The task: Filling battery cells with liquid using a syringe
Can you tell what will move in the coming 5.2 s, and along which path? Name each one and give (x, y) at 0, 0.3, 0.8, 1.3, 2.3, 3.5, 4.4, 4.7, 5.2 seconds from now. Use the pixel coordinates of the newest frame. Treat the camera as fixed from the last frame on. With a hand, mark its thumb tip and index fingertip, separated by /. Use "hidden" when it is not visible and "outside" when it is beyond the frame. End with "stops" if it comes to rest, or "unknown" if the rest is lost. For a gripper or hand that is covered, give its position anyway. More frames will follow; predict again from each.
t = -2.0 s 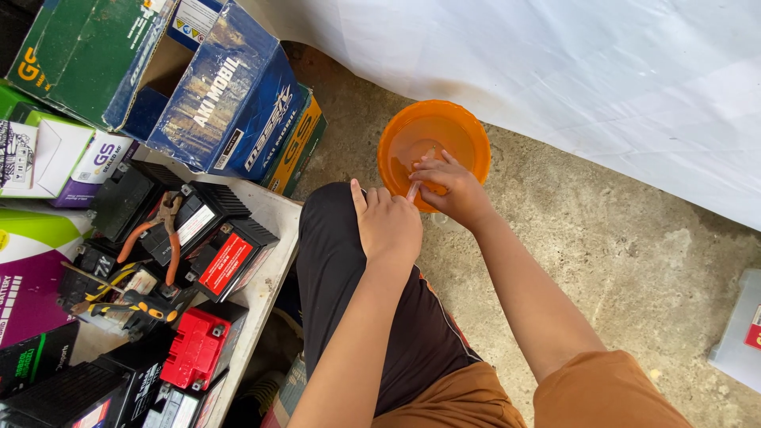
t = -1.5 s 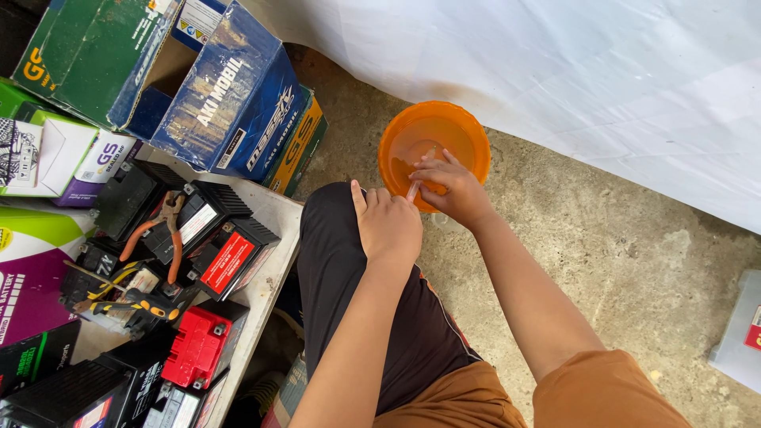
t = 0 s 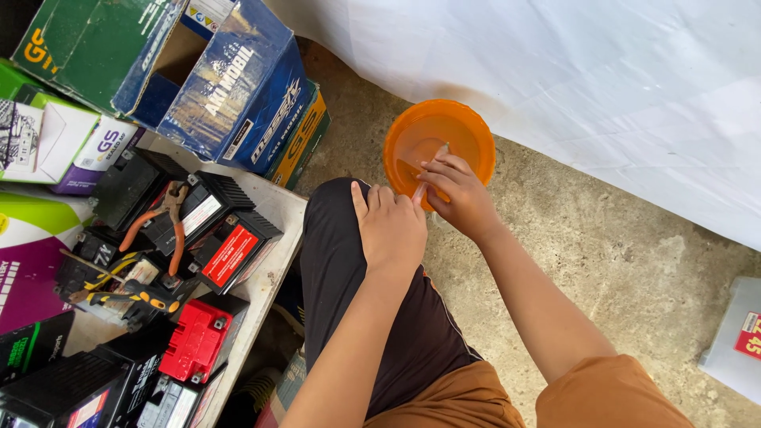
clear plastic syringe: (430, 174) (433, 197) (451, 243) (332, 398) outside outside outside outside outside
left hand: (415, 196)/(402, 213) (439, 228)/(412, 228) (395, 300)/(386, 282) outside/(282, 399) outside outside outside stops
right hand: (430, 187)/(417, 177) (431, 200)/(423, 194) (435, 249)/(451, 244) (347, 414)/(346, 389) outside outside outside outside outside

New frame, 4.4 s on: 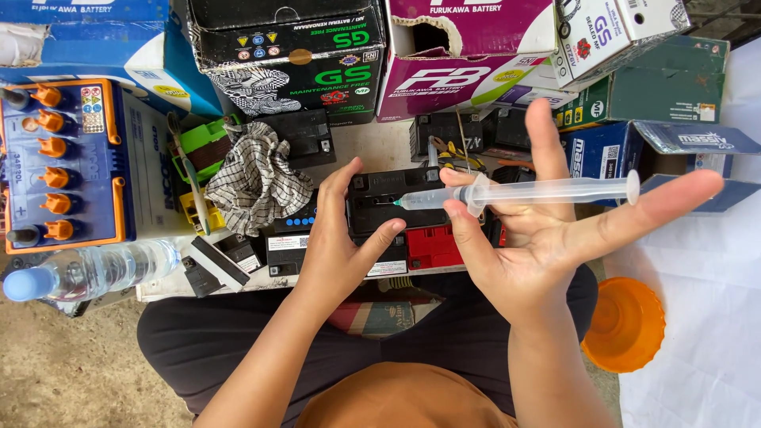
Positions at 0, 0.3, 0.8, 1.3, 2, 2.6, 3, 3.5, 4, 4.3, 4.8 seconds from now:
clear plastic syringe: (499, 195) (489, 198) (482, 199) (477, 202) (472, 203) (469, 203) (466, 204) (464, 204) stops
right hand: (451, 207)/(668, 213) (444, 216)/(607, 189) (442, 216)/(607, 199) (439, 217)/(579, 202) (441, 211)/(559, 205) (440, 211)/(551, 205) (440, 212)/(546, 204) (442, 214)/(545, 203) (443, 216)/(545, 197) (443, 214)/(545, 198) (443, 215)/(536, 199)

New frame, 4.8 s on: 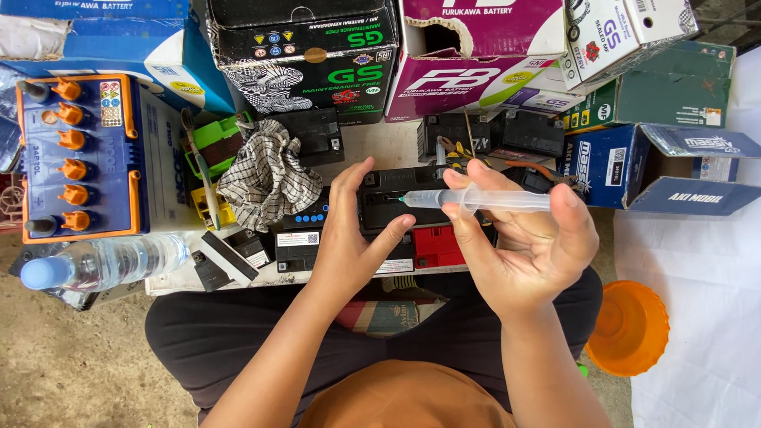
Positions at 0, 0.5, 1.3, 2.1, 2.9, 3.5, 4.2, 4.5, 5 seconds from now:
clear plastic syringe: (473, 200) (471, 200) (469, 199) (465, 199) (462, 200) (460, 199) stops
right hand: (455, 214)/(553, 198) (454, 215)/(549, 199) (451, 219)/(540, 198) (452, 219)/(533, 197) (452, 219)/(529, 195) (453, 218)/(525, 193) (455, 216)/(521, 188) stops

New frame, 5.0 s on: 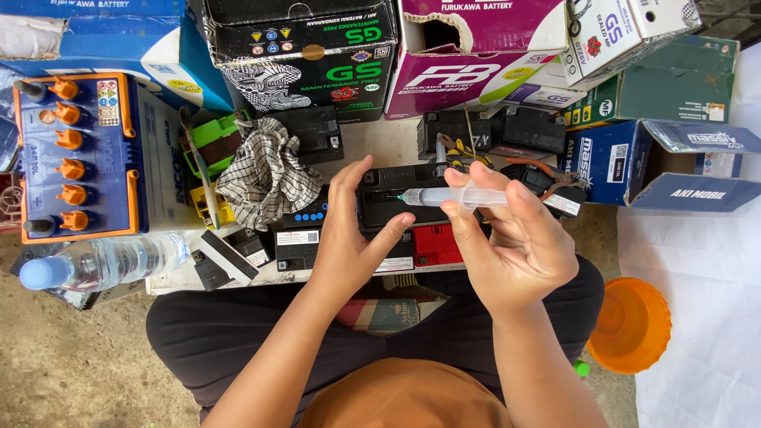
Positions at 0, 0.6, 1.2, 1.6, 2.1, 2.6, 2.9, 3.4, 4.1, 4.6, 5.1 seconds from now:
clear plastic syringe: (453, 196) (451, 196) (447, 197) (444, 198) stops
right hand: (453, 215)/(515, 187) (452, 213)/(510, 187) (451, 213)/(501, 189) (449, 213)/(496, 193) (447, 214)/(488, 192) (447, 211)/(485, 190) (449, 211)/(486, 189) (449, 210)/(485, 187) stops

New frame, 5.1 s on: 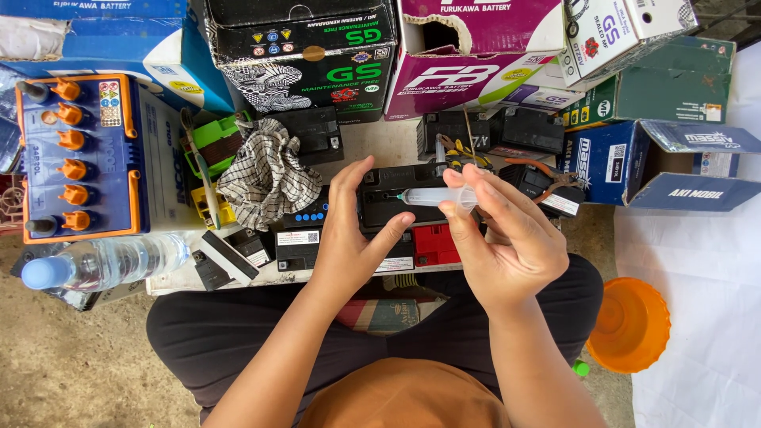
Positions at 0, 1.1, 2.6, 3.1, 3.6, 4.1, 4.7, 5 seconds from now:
clear plastic syringe: (438, 196) (433, 197) (549, 243) (537, 252) (525, 255) (527, 259) (584, 283) (623, 310)
black battery with open cell holes: (404, 197) (404, 197) (401, 196) (412, 214) (415, 214) (400, 199) (421, 179) (421, 179)
left hand: (410, 218)/(371, 162) (410, 217)/(369, 161) (398, 235)/(374, 169) (405, 245)/(384, 185) (407, 245)/(388, 188) (399, 238)/(371, 173) (411, 242)/(367, 178) (537, 343)/(553, 323)
right hand: (447, 208)/(479, 186) (444, 207)/(472, 189) (589, 242)/(617, 223) (570, 251)/(591, 230) (556, 248)/(576, 229) (558, 251)/(585, 228) (571, 298)/(652, 277) (563, 320)/(648, 331)

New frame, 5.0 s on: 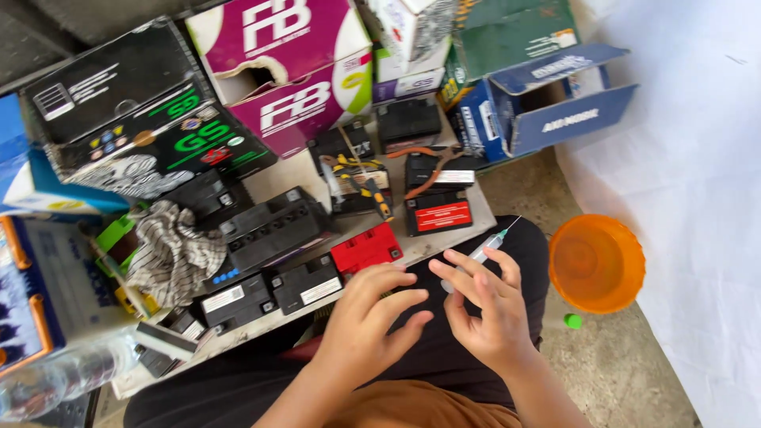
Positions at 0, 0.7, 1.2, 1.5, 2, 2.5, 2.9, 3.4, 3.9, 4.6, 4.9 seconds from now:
clear plastic syringe: (478, 256) (566, 270) (579, 246) (580, 238) (581, 234) (570, 236) (562, 235) (566, 231) (569, 234) (569, 234) (563, 234)
left hand: (424, 315)/(418, 291) (522, 281)/(529, 277) (551, 262)/(559, 259) (551, 260)/(553, 256) (543, 263)/(545, 254) (538, 262)/(538, 253) (539, 260)/(535, 250) stops
right hand: (454, 282)/(473, 270) (524, 281)/(555, 257) (549, 258)/(557, 243) (553, 256)/(567, 235) (565, 253)/(574, 228) (551, 253)/(554, 236) (544, 255)/(548, 235) (551, 252)/(550, 234) (554, 252)/(550, 236) (550, 252)/(547, 235) (546, 253)/(545, 238)

